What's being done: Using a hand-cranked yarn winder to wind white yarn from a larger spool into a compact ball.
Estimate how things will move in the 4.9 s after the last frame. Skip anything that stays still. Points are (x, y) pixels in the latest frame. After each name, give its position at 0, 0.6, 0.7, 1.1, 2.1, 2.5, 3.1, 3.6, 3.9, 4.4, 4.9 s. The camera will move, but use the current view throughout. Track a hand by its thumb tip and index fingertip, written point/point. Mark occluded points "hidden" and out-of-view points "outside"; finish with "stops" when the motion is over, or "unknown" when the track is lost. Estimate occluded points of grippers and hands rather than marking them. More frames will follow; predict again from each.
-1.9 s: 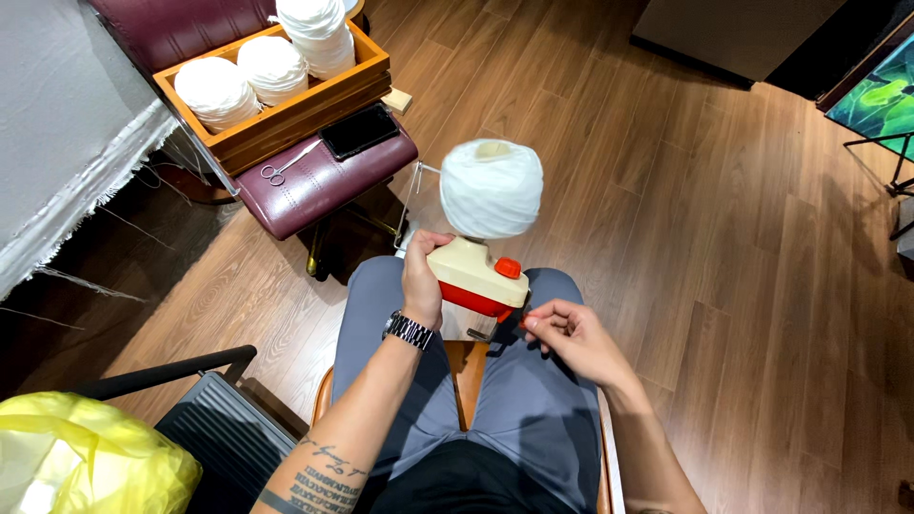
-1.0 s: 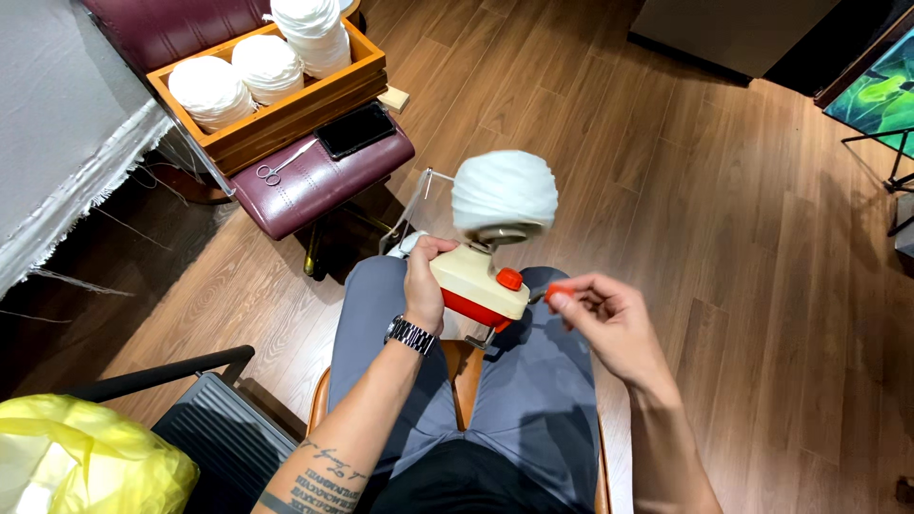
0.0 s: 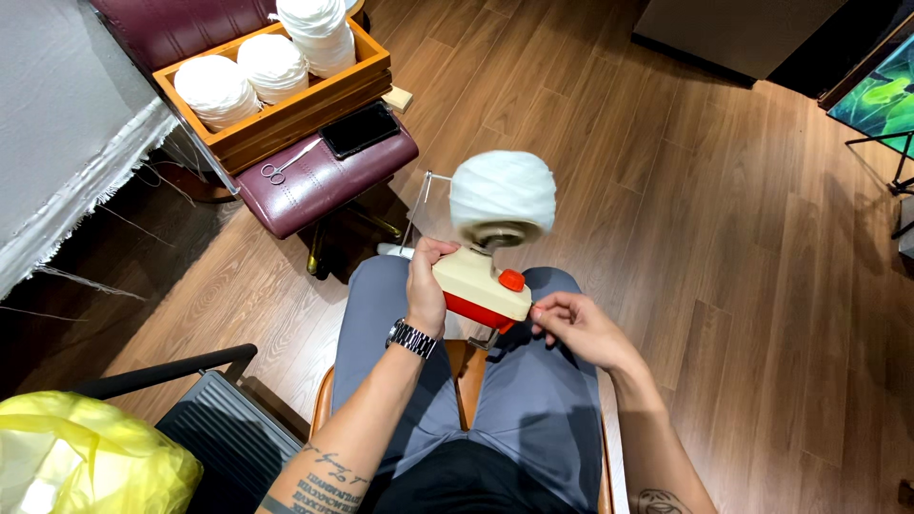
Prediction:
cream and red hand-cranked yarn winder: (481, 288) (483, 292) (482, 291) (475, 284) (483, 293) (478, 285) (485, 294) (484, 293) (484, 295) (493, 296) (499, 310)
wound ball of white yarn: (503, 194) (496, 201) (501, 204) (495, 194) (504, 205) (498, 188) (510, 199) (498, 204) (497, 205) (514, 199) (531, 216)
left hand: (430, 252)/(451, 257) (433, 256)/(453, 260) (430, 256)/(451, 260) (427, 250)/(448, 253) (434, 258)/(456, 263) (427, 249)/(450, 253) (437, 258)/(458, 263) (433, 260)/(455, 265) (434, 261)/(456, 267) (446, 257)/(471, 249) (459, 270)/(487, 258)
right hand: (531, 317)/(528, 317) (571, 271)/(566, 263) (569, 277)/(562, 272) (532, 345)/(523, 340) (571, 287)/(573, 273) (522, 360)/(524, 342) (566, 275)/(573, 264) (570, 272)/(575, 259) (569, 268)/(573, 259) (543, 271)/(541, 265) (519, 286)/(509, 292)

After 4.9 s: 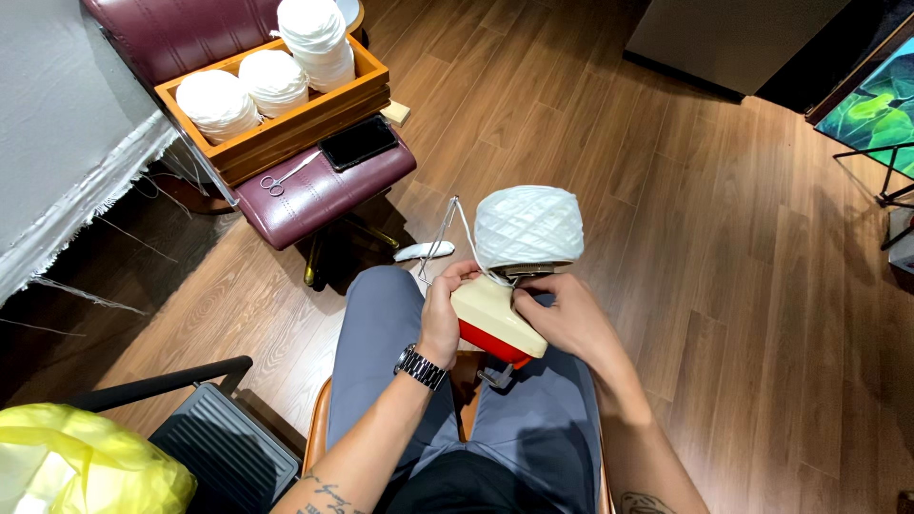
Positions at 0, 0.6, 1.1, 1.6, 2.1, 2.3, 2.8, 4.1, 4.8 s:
cream and red hand-cranked yarn winder: (497, 320) (498, 342) (494, 364) (488, 355) (461, 321) (466, 321) (472, 357) (446, 316) (456, 359)
wound ball of white yarn: (528, 227) (552, 260) (592, 308) (580, 292) (534, 238) (534, 240) (568, 314) (516, 239) (546, 322)
left hand: (458, 280)/(485, 268) (470, 286)/(496, 288) (490, 299)/(510, 302) (481, 286)/(508, 297) (442, 255)/(476, 264) (444, 256)/(480, 265) (471, 293)/(493, 315) (432, 249)/(461, 266) (463, 295)/(476, 320)
right hand: (516, 296)/(507, 302) (569, 252)/(560, 233) (533, 237)/(515, 277) (549, 336)/(533, 312) (570, 351)/(576, 359) (611, 346)/(609, 353) (612, 246)/(595, 255) (564, 336)/(578, 347) (643, 190)/(605, 168)

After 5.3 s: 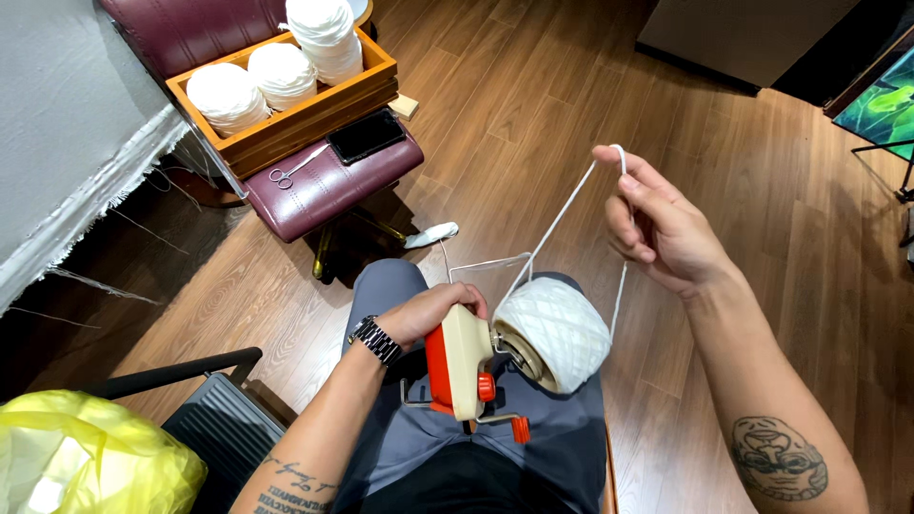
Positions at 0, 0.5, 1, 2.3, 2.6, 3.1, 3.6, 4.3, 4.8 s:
cream and red hand-cranked yarn winder: (460, 361) (442, 357) (433, 344) (434, 341) (446, 343) (472, 380) (474, 385) (456, 374) (448, 381)
wound ball of white yarn: (554, 333) (540, 325) (528, 304) (520, 286) (526, 285) (544, 319) (538, 328) (529, 309) (527, 326)
left hand: (470, 297)/(483, 316) (456, 296)/(479, 308) (444, 280)/(468, 296) (436, 277)/(457, 295) (444, 280)/(462, 296) (472, 313)/(481, 331) (472, 319)/(488, 333) (453, 308)/(477, 320) (449, 314)/(477, 325)
right hand: (627, 182)/(597, 148) (623, 225)/(630, 278) (589, 281)/(561, 263) (631, 313)/(618, 316) (578, 318)/(583, 323) (497, 328)/(502, 331) (497, 320)/(505, 324) (525, 344)/(532, 292) (540, 321)/(537, 314)

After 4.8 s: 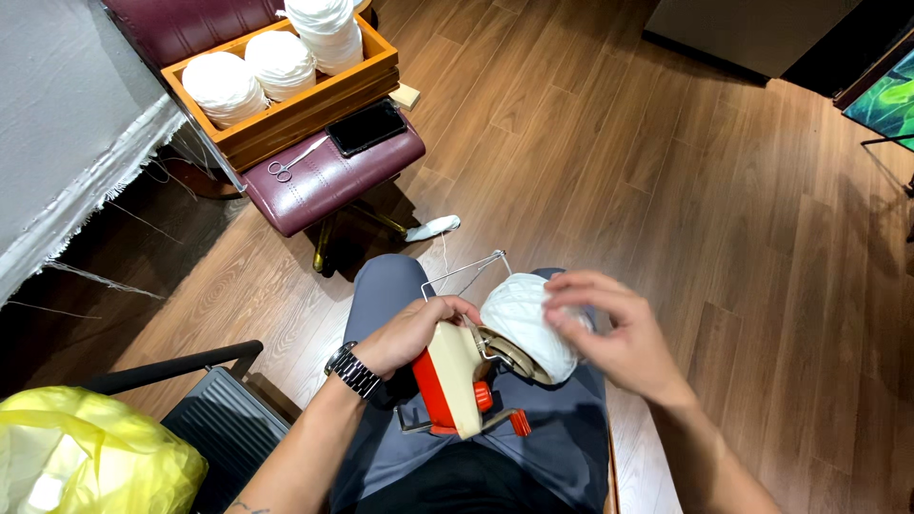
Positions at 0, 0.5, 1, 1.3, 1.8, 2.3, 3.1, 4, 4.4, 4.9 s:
cream and red hand-cranked yarn winder: (451, 378) (457, 384) (466, 389) (466, 391) (469, 390) (468, 391) (474, 387) (469, 395) stops
wound ball of white yarn: (533, 324) (542, 336) (547, 343) (547, 344) (546, 342) (544, 344) (541, 340) (551, 339) (555, 341) (556, 345)
left hand: (452, 310)/(481, 322) (458, 317)/(489, 328) (463, 321)/(492, 332) (465, 321)/(495, 334) (466, 322)/(494, 334) (465, 321)/(494, 334) (473, 323)/(499, 336) stops
right hand: (546, 319)/(543, 312) (515, 284)/(502, 281) (493, 316)/(489, 303) (501, 325)/(479, 308) (506, 289)/(501, 289) (483, 310)/(488, 309) (496, 296)/(488, 291) (511, 282)/(512, 290) (518, 283)/(509, 273) (576, 245)/(567, 254)

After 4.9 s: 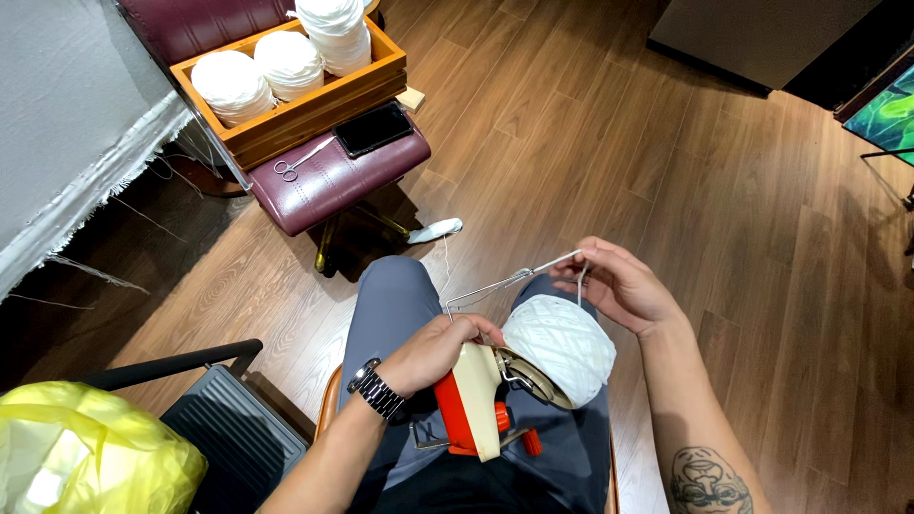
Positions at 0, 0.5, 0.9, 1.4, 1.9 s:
cream and red hand-cranked yarn winder: (470, 401) (470, 403) (470, 402) (451, 384) (433, 369)
wound ball of white yarn: (561, 348) (556, 353) (556, 354) (538, 324) (507, 295)
left hand: (474, 329)/(503, 343) (473, 330)/(499, 346) (472, 330)/(498, 344) (448, 317)/(478, 328) (419, 305)/(452, 310)
right hand: (583, 250)/(573, 258) (585, 258)/(579, 271) (553, 264)/(546, 275) (578, 266)/(561, 260) (550, 319)/(547, 263)

